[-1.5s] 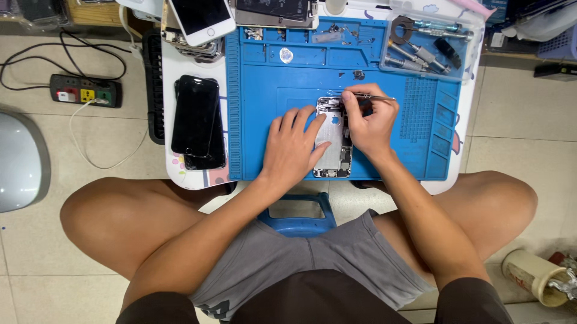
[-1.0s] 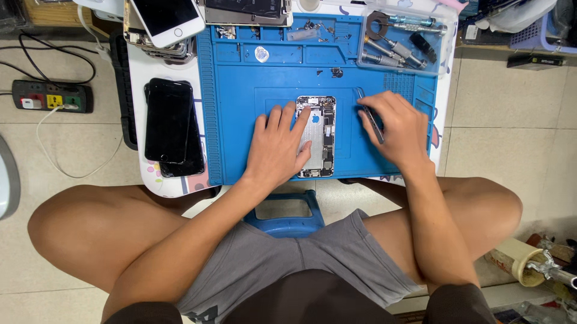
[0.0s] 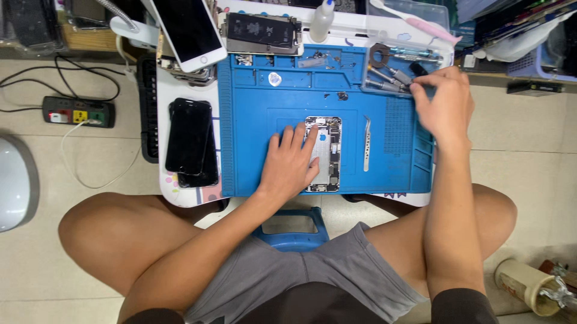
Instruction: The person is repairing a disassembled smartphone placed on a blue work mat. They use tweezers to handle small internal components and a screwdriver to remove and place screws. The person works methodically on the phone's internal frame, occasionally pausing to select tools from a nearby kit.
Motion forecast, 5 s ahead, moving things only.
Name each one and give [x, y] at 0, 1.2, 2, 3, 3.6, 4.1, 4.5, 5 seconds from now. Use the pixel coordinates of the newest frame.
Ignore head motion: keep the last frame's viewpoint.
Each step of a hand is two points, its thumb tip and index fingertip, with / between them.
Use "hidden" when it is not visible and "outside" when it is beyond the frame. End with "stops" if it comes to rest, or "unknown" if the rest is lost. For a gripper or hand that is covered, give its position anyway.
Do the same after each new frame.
gray thick-handled screwdriver: [403, 78] [368, 107] [333, 112] [319, 115] [324, 120] [317, 119] stops
right hand: [415, 84]/[414, 82] [357, 112]/[375, 89] [326, 118]/[338, 98] [320, 111]/[320, 106] [331, 111]/[331, 109] [318, 110]/[317, 104] stops

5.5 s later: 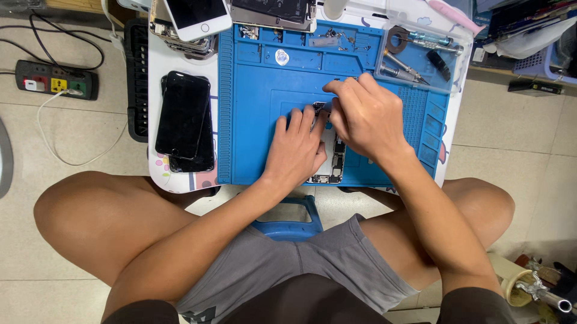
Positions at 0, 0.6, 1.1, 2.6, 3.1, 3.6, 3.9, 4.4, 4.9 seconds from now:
curved metal tweezers: [396, 158] [396, 158] [396, 158] [396, 158] [396, 158] [396, 158] [396, 158] [402, 143] [424, 108]
gray thick-handled screwdriver: [328, 105] [330, 105] [329, 105] [350, 102] [429, 63] [420, 65] stops
right hand: [335, 96]/[329, 89] [335, 95]/[329, 88] [337, 97]/[330, 93] [368, 92]/[359, 85] [441, 67]/[437, 59] [433, 78]/[430, 70] [384, 124]/[390, 108] [377, 144]/[373, 127] [383, 103]/[377, 102]

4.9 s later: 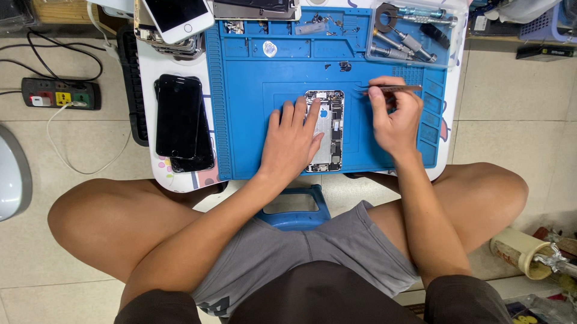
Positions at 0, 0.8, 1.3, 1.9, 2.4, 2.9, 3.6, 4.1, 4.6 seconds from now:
curved metal tweezers: [391, 88] [341, 92] [340, 93] [332, 87] [314, 83] [345, 76] [369, 109] [353, 109] [357, 102]
left hand: [321, 135]/[317, 102] [321, 135]/[316, 102] [322, 134]/[316, 99] [322, 135]/[316, 101] [321, 135]/[313, 105] [322, 134]/[316, 103] [322, 135]/[317, 101] [319, 137]/[310, 103] [309, 120]/[299, 93]
right hand: [374, 85]/[368, 84] [333, 93]/[332, 92] [332, 94]/[331, 92] [325, 86]/[324, 85] [314, 85]/[313, 85] [329, 82]/[328, 80] [343, 99]/[340, 97] [335, 100]/[332, 98] [338, 91]/[336, 88]

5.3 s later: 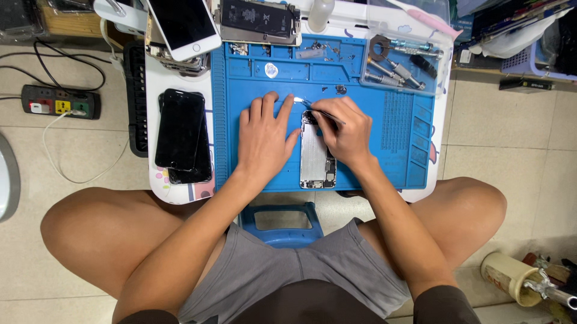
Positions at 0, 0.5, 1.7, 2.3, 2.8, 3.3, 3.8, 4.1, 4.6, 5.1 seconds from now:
curved metal tweezers: [325, 113] [328, 109] [330, 107] [329, 107] [323, 108] [344, 109] [386, 117] [380, 123] [382, 124] [378, 127]
left hand: [296, 131]/[289, 98] [297, 130]/[290, 101] [301, 129]/[291, 99] [300, 129]/[292, 100] [300, 130]/[290, 100] [297, 131]/[292, 102] [296, 131]/[290, 99] [304, 152]/[300, 119] [315, 160]/[308, 128] [340, 164]/[320, 179]
right hand: [314, 107]/[310, 108] [321, 105]/[318, 104] [321, 105]/[318, 104] [320, 105]/[317, 104] [315, 105]/[311, 106] [334, 106]/[329, 104] [376, 113]/[373, 112] [368, 119]/[367, 117] [371, 129]/[374, 114] [387, 132]/[383, 126]

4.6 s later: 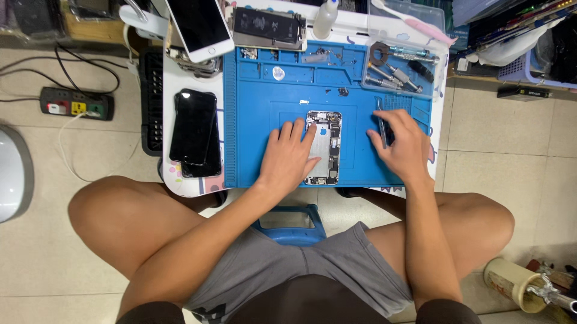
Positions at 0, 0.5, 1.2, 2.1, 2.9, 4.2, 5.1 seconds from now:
left hand: [319, 158]/[312, 127] [342, 158]/[323, 173] [363, 208]/[340, 223] [343, 147]/[347, 175] [357, 153]/[354, 156] [348, 198]/[355, 227] [326, 181]/[340, 189]
right hand: [371, 128]/[374, 114] [385, 129]/[382, 125] [364, 152]/[334, 166] [365, 156]/[324, 166] [352, 165]/[343, 141] [307, 230]/[308, 252] [443, 72]/[428, 72]

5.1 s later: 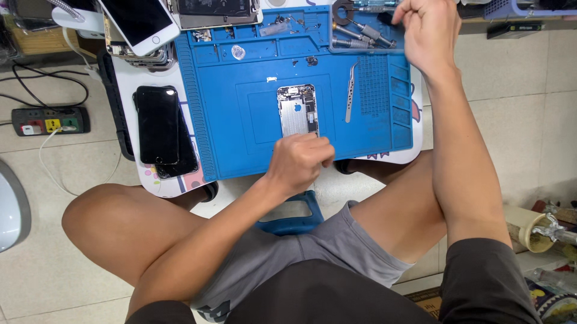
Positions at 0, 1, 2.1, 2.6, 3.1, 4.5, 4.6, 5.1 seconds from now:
gray thick-handled screwdriver: [371, 33] [382, 14] [372, 30] stops
slim silver screwdriver: [376, 9] [376, 9] [381, 12] [383, 63] [348, 73] [313, 69] [308, 68] [294, 80]
left hand: [305, 156]/[320, 163] [315, 138]/[302, 108] stops
right hand: [415, 18]/[399, 21] [397, 17]/[395, 17] [389, 16]/[393, 8] [393, 63]/[398, 58] [340, 80]/[346, 60] [307, 75]/[337, 48] [303, 77]/[328, 52] [294, 69]/[304, 68]

